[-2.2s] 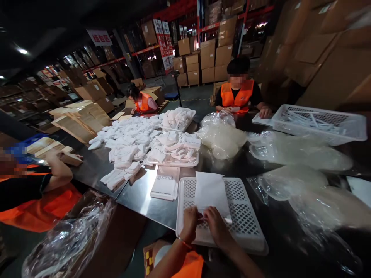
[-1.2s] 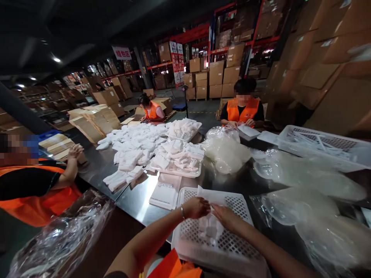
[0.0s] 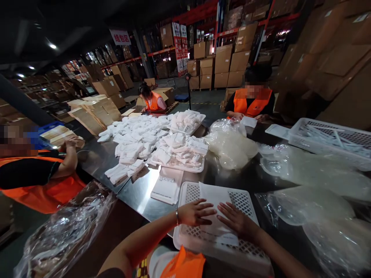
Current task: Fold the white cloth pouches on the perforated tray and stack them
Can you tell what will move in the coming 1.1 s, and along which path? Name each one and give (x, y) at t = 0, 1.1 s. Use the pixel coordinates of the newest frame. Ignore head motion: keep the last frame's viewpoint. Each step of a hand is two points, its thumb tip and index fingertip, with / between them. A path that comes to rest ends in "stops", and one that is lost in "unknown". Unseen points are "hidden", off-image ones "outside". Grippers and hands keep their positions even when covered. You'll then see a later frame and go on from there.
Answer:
white cloth pouch: (217, 213) (216, 198)
left hand: (205, 225)/(210, 226) (198, 198)/(202, 207)
right hand: (229, 223)/(216, 218) (235, 207)/(230, 211)

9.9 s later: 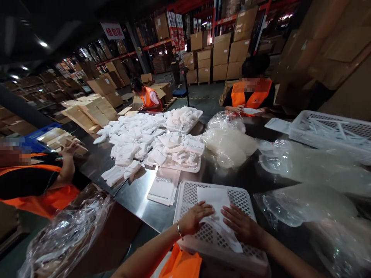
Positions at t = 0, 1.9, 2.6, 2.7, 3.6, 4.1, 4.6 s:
left hand: (208, 225)/(216, 213) (209, 228)/(212, 229) (198, 206)/(201, 214) (197, 206)/(201, 214) (197, 207)/(199, 215) (199, 205)/(201, 212) (203, 205)/(208, 195)
right hand: (234, 226)/(222, 221) (235, 228)/(226, 220) (235, 217)/(235, 214) (235, 217)/(234, 215) (235, 220)/(236, 224) (238, 220)/(240, 227) (237, 213)/(249, 219)

